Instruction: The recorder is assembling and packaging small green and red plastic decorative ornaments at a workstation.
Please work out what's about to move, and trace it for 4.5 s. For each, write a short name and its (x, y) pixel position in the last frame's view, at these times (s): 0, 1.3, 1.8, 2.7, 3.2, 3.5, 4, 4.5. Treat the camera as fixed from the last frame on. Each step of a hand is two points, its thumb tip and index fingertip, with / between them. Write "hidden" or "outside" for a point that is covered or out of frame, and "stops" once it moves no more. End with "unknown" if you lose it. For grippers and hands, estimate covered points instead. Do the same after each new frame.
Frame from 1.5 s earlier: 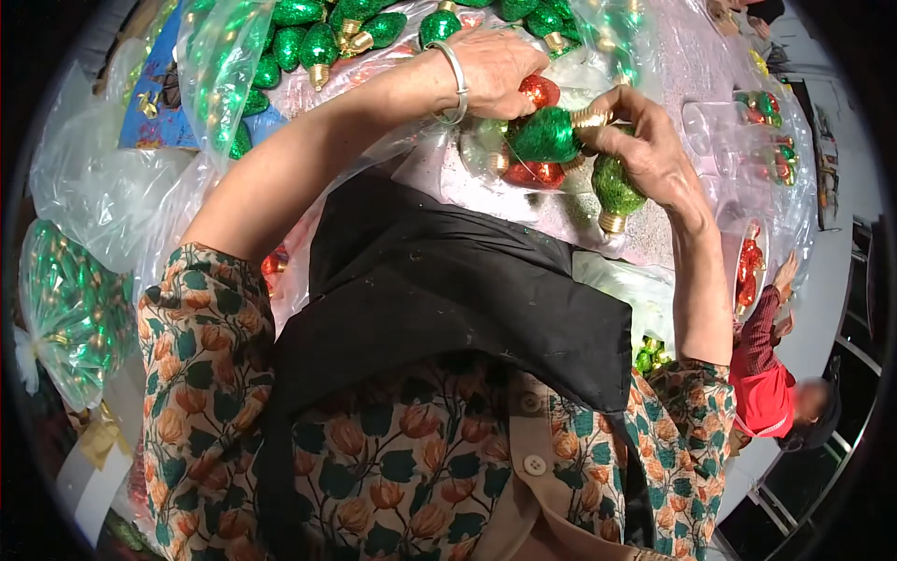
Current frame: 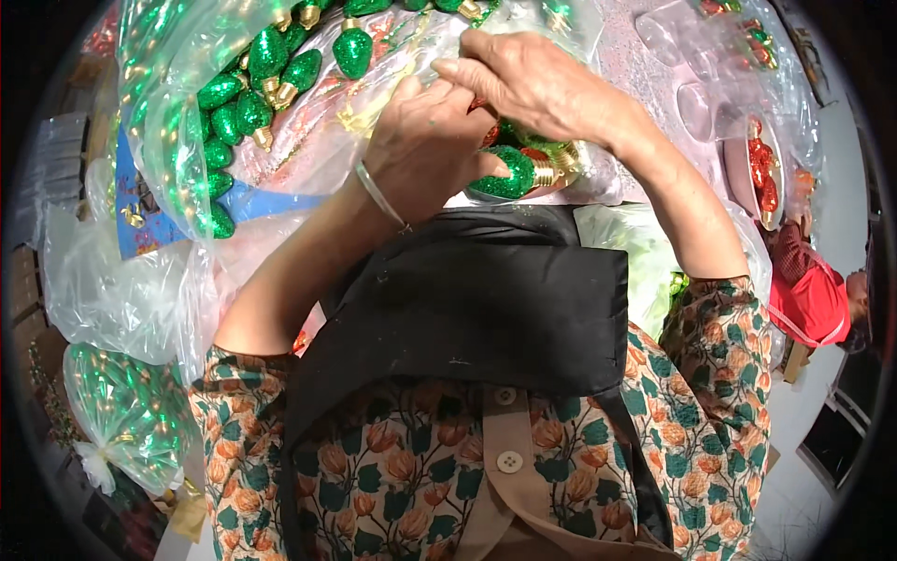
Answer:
clear plastic tub: (530, 165) (517, 146) (512, 144) (682, 66) outside stops
clear plastic tub: hidden hidden hidden (732, 49) (732, 49) (709, 24) (506, 104) (510, 105)
green glitter bulb ornament: (505, 173) (508, 174) (508, 163) (668, 51) hidden hidden hidden hidden
lime glitter bulb ornament: (549, 149) (529, 119) (518, 104) (709, 50) hidden hidden hidden hidden
red glitter bulb ornament: (485, 129) (489, 114) (485, 117) (674, 22) hidden hidden hidden hidden
left hand: (499, 165)/(480, 133) (505, 175)/(488, 126) (508, 162)/(508, 94) (316, 189)/(301, 170) (278, 273)/(269, 272) (286, 260)/(278, 262) (265, 286)/(260, 293) (256, 349)/(236, 344)
right hand: (455, 78)/(475, 68) (538, 136)/(547, 106) (535, 124)/(541, 92) (675, 86)/(693, 83) outside (686, 18)/(696, 22) (555, 121)/(557, 105) (703, 126)/(702, 117)

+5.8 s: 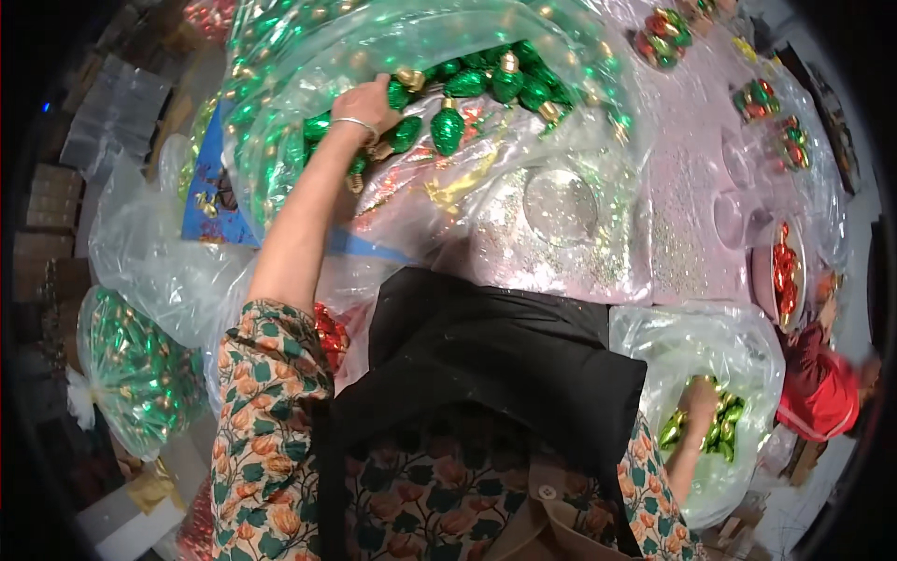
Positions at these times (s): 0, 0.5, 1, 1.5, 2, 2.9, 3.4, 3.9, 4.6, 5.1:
clear plastic tub: (559, 205) (559, 205) (568, 222) (542, 237) (533, 232) stops
red glitter bulb ornament: hidden (483, 114) (575, 226) (518, 241) stops
green glitter bulb ornament: (391, 95) (490, 38) (613, 190) (569, 235) (562, 232) (545, 228) stops
lime glitter bulb ornament: hidden (601, 155) (516, 205) stops
red glitter bulb ornament: hidden hidden hidden hidden hidden hidden hidden hidden (292, 328) (512, 181)
green glitter bulb ornament: hidden hidden hidden hidden hidden hidden hidden (534, 91) (554, 99) (521, 280)
lime glitter bulb ornament: hidden hidden hidden hidden hidden hidden hidden hidden (582, 151) (580, 310)
left hand: (394, 109)/(383, 78) (510, 63)/(469, 18) (579, 212)/(588, 179) (505, 242)/(522, 228) (489, 239)/(516, 229) (457, 219)/(473, 206) (429, 182)/(443, 166) (299, 334)/(297, 341) (307, 324)/(293, 319) (494, 217)/(511, 146)
right hand: (680, 384)/(693, 379) (611, 187)/(641, 153) (607, 230)/(613, 222) (605, 245)/(610, 237) (583, 219)/(578, 210) (728, 273)/(734, 261) (671, 376)/(677, 360) (703, 364)/(705, 354) (554, 122)/(567, 126) (557, 322)/(559, 296)

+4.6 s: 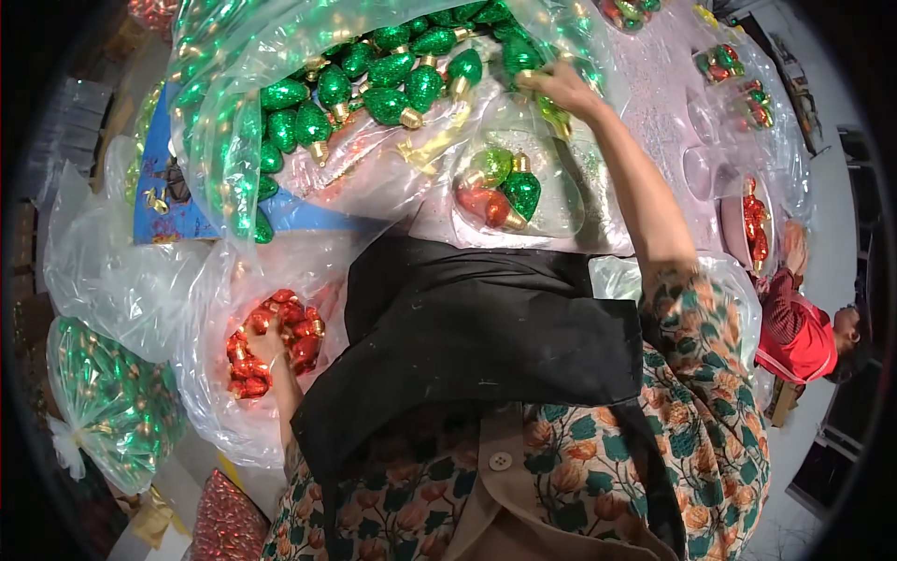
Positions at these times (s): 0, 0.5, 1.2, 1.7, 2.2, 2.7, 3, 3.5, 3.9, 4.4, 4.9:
clear plastic tub: (516, 188) (516, 188) (524, 184) (514, 173) (503, 176) (516, 175) (506, 170) (510, 165) (526, 181) (515, 182) (532, 169)
red glitter bulb ornament: (261, 323) (511, 133) (504, 144) (501, 148) (513, 147) (525, 147) (527, 146) (530, 145) stops
green glitter bulb ornament: (521, 59) (511, 240) (529, 249) (570, 155) (560, 162) (559, 176) (559, 166) (583, 140) (548, 163) (536, 166) (555, 160)
lime glitter bulb ornament: (554, 109) (577, 266) (598, 256) (636, 192) hidden hidden hidden (652, 137) hidden hidden hidden
left hand: (275, 316)/(260, 313) (493, 172)/(513, 95) (512, 147)/(519, 134) (502, 134)/(512, 121) (498, 132)/(514, 121) (524, 139)/(527, 131) (523, 123)/(516, 119) (515, 108)/(521, 106) (522, 141)/(531, 124) (514, 137)/(522, 124) (508, 133)/(519, 114)
right hand: (525, 81)/(536, 86) (555, 280)/(554, 253) (582, 274)/(581, 249) (621, 202)/(630, 186) (618, 182)/(617, 159) (618, 187)/(619, 182) (619, 181)/(624, 173) (625, 148)/(625, 125) (575, 155)/(576, 132) (551, 143)/(546, 126) (557, 149)/(578, 141)

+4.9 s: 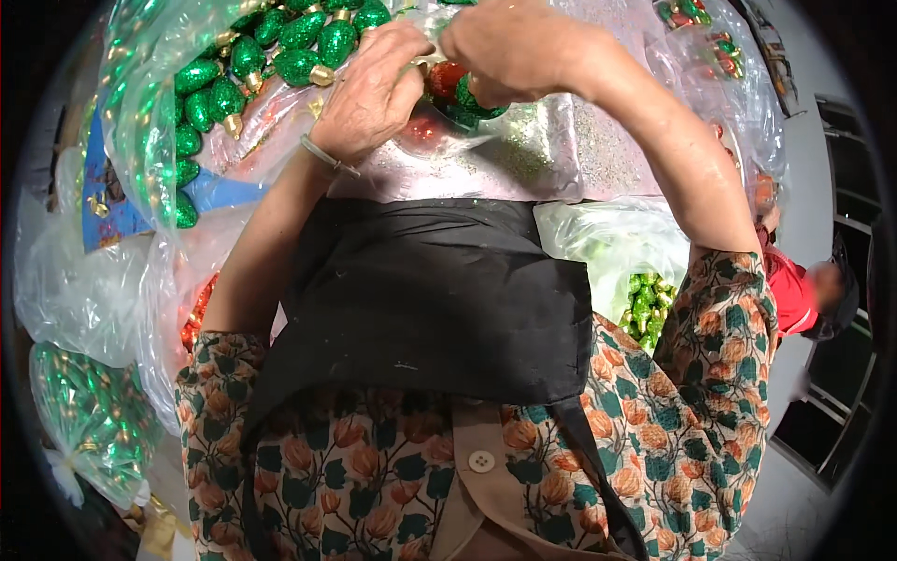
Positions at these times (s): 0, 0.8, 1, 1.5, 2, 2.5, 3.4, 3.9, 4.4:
clear plastic tub: (448, 107) (445, 107) (441, 105) (441, 110) (453, 110) (450, 111) (433, 112) (437, 119) (442, 124)
red glitter bulb ornament: (447, 80) (447, 80) (453, 80) (465, 81) (477, 82) (464, 83) hidden hidden hidden
green glitter bulb ornament: (476, 95) (440, 92) (434, 63) (428, 56) (431, 78) (433, 95) hidden hidden (414, 91)
lime glitter bulb ornament: hidden hidden hidden hidden (536, 43) (487, 95) (437, 121) (442, 116) (436, 133)
left hand: (415, 70)/(428, 49) (402, 72)/(416, 39) (397, 70)/(413, 40) (410, 76)/(427, 51) (455, 75)/(459, 64) (434, 82)/(436, 70) (442, 73)/(468, 59) (448, 78)/(464, 65) (457, 77)/(469, 67)
right hand: (469, 80)/(497, 70) (446, 77)/(461, 62) (439, 66)/(455, 42) (451, 102)/(458, 89) outside/(522, 3) (485, 51)/(494, 37) (463, 106)/(451, 103) (484, 111)/(478, 101) (448, 132)/(430, 120)

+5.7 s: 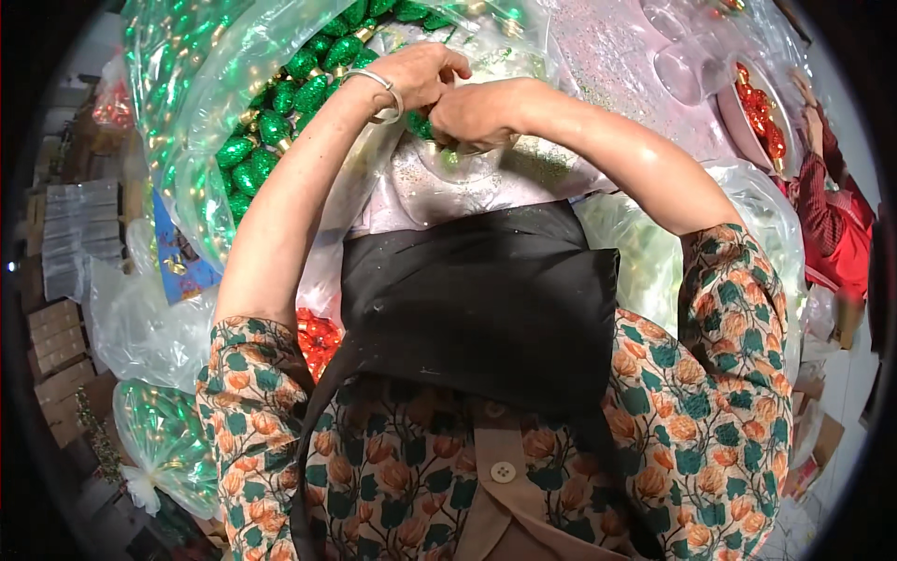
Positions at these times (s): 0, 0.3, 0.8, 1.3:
clear plastic tub: (455, 140) (461, 134) (420, 137) (385, 121)
red glitter bulb ornament: hidden (473, 110) (420, 121) (420, 121)
green glitter bulb ornament: (419, 123) (408, 120) (387, 113) (362, 106)
left hand: (444, 92)/(461, 76) (452, 124)/(475, 97) (377, 144)/(405, 118) (319, 151)/(324, 116)
right hand: (467, 144)/(460, 139) (540, 129)/(524, 95) (710, 256)/(715, 258) (684, 277)/(689, 260)

